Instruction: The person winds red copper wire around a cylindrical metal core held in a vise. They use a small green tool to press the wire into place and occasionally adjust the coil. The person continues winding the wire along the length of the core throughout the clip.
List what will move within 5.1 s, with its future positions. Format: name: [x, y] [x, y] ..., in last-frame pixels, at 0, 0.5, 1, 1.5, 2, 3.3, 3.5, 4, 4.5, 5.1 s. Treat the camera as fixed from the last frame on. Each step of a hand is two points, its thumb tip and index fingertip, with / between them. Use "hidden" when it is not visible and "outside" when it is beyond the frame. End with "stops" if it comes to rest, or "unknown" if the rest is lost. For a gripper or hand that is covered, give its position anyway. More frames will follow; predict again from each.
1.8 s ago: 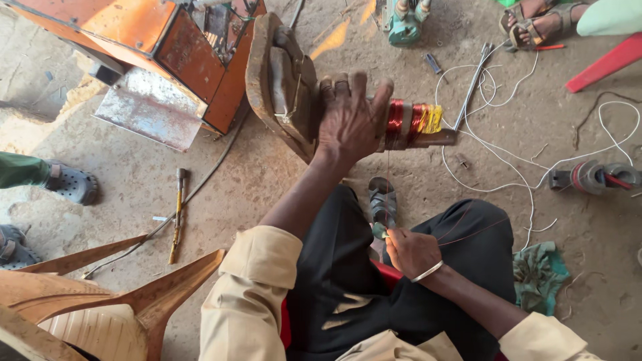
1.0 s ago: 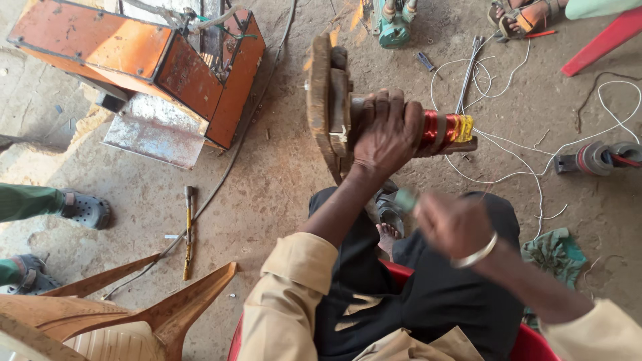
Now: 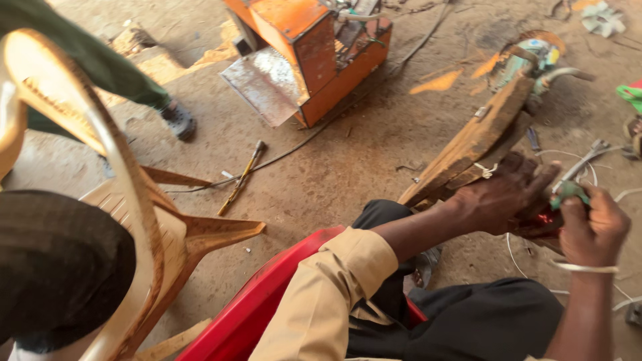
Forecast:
wooden coil-winding jig with stepped cylinder: [490, 172] [470, 160] [463, 173] [446, 162] [459, 155] [483, 165] [462, 154] [422, 143] [402, 119] [398, 135]
small green cloth piece: [569, 193] [535, 183] [534, 181] [463, 215] [415, 238] [450, 211] [456, 207] [431, 196] [406, 184] [403, 197]
left hand: [527, 225]/[548, 170] [517, 212]/[532, 147] [469, 216]/[509, 168] [460, 198]/[495, 158] [479, 174]/[497, 141] [504, 183]/[525, 165] [495, 183]/[511, 159] [450, 172]/[467, 148] [416, 148]/[432, 131] [421, 168]/[442, 143]
right hand: [567, 197]/[568, 196] [541, 189]/[542, 180] [548, 182]/[550, 168] [443, 207]/[442, 201] [422, 247]/[422, 239] [471, 200]/[471, 201] [459, 198]/[459, 207] [437, 191]/[440, 179] [407, 187]/[409, 180] [410, 217]/[410, 206]

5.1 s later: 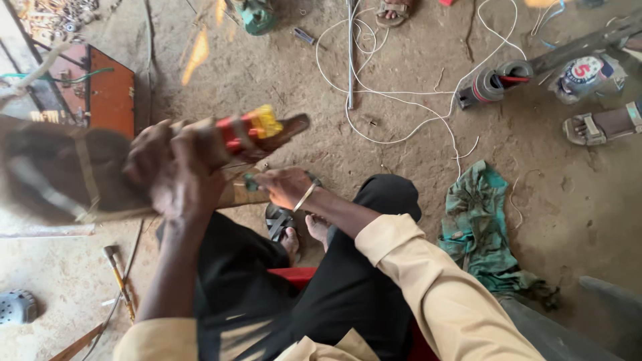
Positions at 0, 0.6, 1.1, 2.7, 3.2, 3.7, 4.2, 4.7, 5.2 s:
wooden coil-winding jig with stepped cylinder: [150, 165] [198, 122] [190, 114] [136, 123] [95, 167] [142, 214] [101, 194] [130, 173] [165, 225]
small green cloth piece: [250, 182] [279, 171] [293, 179] [324, 174] [290, 104] [259, 41] [280, 102] [303, 167] hidden
small green pump motor: [255, 14] [255, 14] [255, 14] hidden hidden [271, 11] [260, 110] [289, 163] [254, 145]
left hand: [211, 165]/[194, 135] [243, 123]/[234, 95] [236, 111]/[223, 87] [189, 125]/[172, 97] [117, 166]/[94, 150] [144, 224]/[136, 209] [174, 170]/[136, 140] [199, 164]/[164, 128] [234, 201]/[203, 177]
right hand: [271, 189]/[262, 182] [287, 179]/[288, 173] [309, 182]/[300, 169] [321, 168]/[330, 175] unknown

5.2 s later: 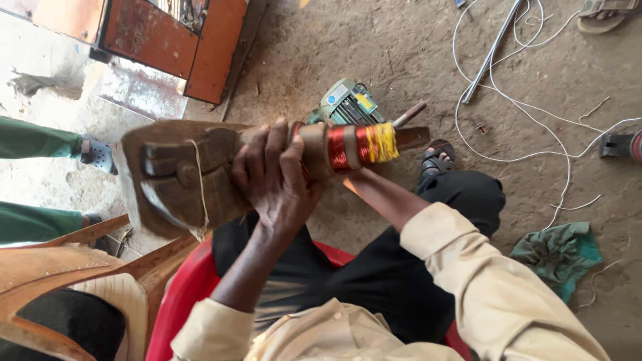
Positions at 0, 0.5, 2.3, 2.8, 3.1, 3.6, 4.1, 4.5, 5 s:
wooden coil-winding jig with stepped cylinder: [246, 168] [277, 100] hidden hidden hidden outside outside [309, 4] outside
small green cloth piece: hidden hidden [457, 149] [491, 164] [478, 176] [536, 122] [466, 114] [413, 107] [338, 175]
small green pump motor: [348, 106] hidden [355, 139] stops
red copper wire strand: hidden hidden hidden hidden hidden hidden hidden [436, 66] [354, 146]
left hand: [312, 167]/[295, 138] [391, 136]/[433, 89] unknown
right hand: [310, 125]/[302, 130] [362, 61]/[349, 55] [466, 136]/[455, 133] [504, 169]/[492, 162] [483, 174]/[475, 177] [550, 113]/[544, 104] [452, 62]/[447, 42] [443, 109]/[420, 112] [349, 198]/[344, 186]

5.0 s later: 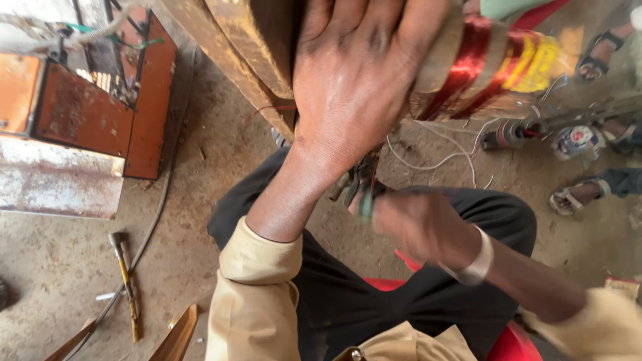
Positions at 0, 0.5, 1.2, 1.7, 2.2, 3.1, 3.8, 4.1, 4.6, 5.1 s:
wooden coil-winding jig with stepped cylinder: [346, 55] [339, 45] [342, 73] [366, 70] [377, 92] [379, 87] [356, 50] [390, 43] [357, 43] [305, 40]
small green cloth piece: [366, 205] [466, 48] [451, 85] [471, 72] [362, 173] hidden [402, 242] [428, 230] [413, 234] [386, 247]
red copper wire strand: [374, 175] [391, 149] [430, 87] [446, 96] [452, 118] [461, 111] [397, 182] [417, 169] [404, 173] [383, 185]
left hand: [402, 47]/outside [433, 58]/outside [318, 137]/outside [341, 133]/outside [338, 146]/outside [350, 149]/outside [344, 93]/outside [366, 68]/outside [345, 80]/outside [295, 93]/outside
right hand: [384, 221]/[375, 213] [472, 43]/[479, 31] [468, 78]/[473, 60] [509, 42]/[512, 23] [367, 183]/[369, 176] outside [415, 254]/[414, 237] [443, 241]/[438, 226] [430, 244]/[424, 226] [402, 257]/[396, 236]

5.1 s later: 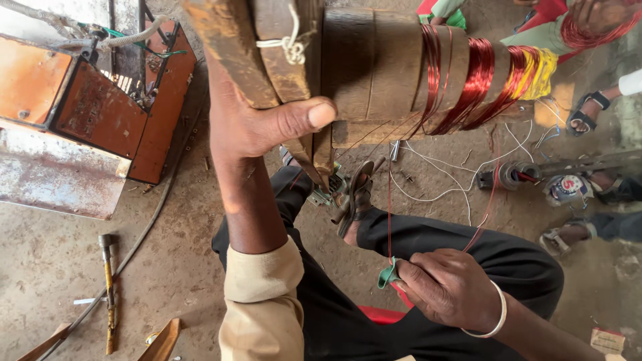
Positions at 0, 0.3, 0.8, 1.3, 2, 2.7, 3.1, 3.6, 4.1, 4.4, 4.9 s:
wooden coil-winding jig with stepped cylinder: [341, 70] [341, 68] [340, 68] [354, 78] [402, 104] [367, 95] [371, 97] [399, 105] [402, 109] [410, 112] [396, 103]
small green cloth piece: [388, 275] [390, 274] [390, 274] [447, 267] hidden hidden [462, 211] [436, 240] [415, 265] [524, 40] [378, 230]
red copper wire strand: [389, 213] [391, 210] [391, 211] [419, 195] [494, 111] [461, 115] [460, 111] [475, 128] [472, 135] [478, 131] [395, 188]
left hand: [326, 117]/[273, 6] [326, 112]/[264, 9] [328, 113]/[273, 14] [344, 116]/outside [370, 139]/outside [342, 142]/outside [347, 145]/outside [364, 155]/outside [361, 162]/outside [365, 166]/outside [354, 150]/outside
right hand: [403, 287]/[400, 265] [402, 286]/[401, 265] [401, 285]/[402, 263] [471, 255]/[466, 246] [387, 189]/[386, 178] [436, 102]/[436, 87] [498, 199]/[492, 187] [380, 128]/[355, 101] [453, 266]/[444, 252] [502, 61]/[502, 39] [384, 238]/[387, 230]

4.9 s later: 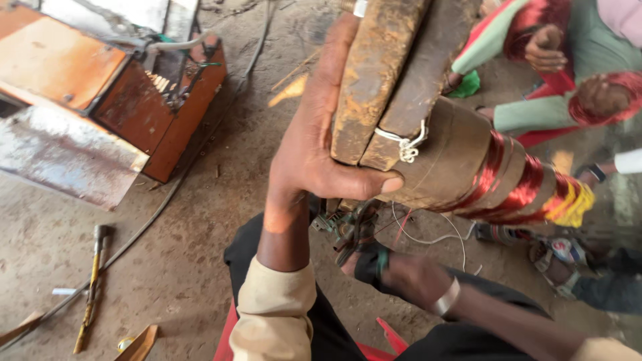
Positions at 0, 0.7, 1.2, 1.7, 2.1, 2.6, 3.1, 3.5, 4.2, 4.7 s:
wooden coil-winding jig with stepped cylinder: [436, 150] [436, 156] [452, 150] [440, 150] [442, 144] [435, 156] [399, 149] [374, 128] [356, 121] [359, 122]
small green cloth piece: [381, 265] [443, 272] [504, 278] [485, 296] [470, 311] [506, 219] [540, 129] [363, 289] [401, 250] [448, 203]
red copper wire strand: [403, 226] [487, 178] [493, 169] [494, 165] [491, 165] [490, 177] [495, 162] [383, 221] [406, 155] [453, 156]
left hand: [387, 186]/[357, 26] [398, 187]/[377, 13] [407, 188]/[385, 19] [395, 180]/[373, 12] [395, 191]/[375, 30] [396, 194]/[370, 19] [368, 201]/[368, 118] [345, 168]/[330, 89] [318, 162]/[306, 82] [325, 160]/[314, 62]
right hand: [386, 273]/[390, 266] [423, 160]/[418, 146] [537, 273]/[526, 241] [400, 204]/[400, 196] [497, 290]/[498, 282] [390, 211]/[389, 203] [534, 152]/[533, 124] [377, 285]/[365, 268] [391, 207]/[393, 203] [511, 176]/[512, 164]

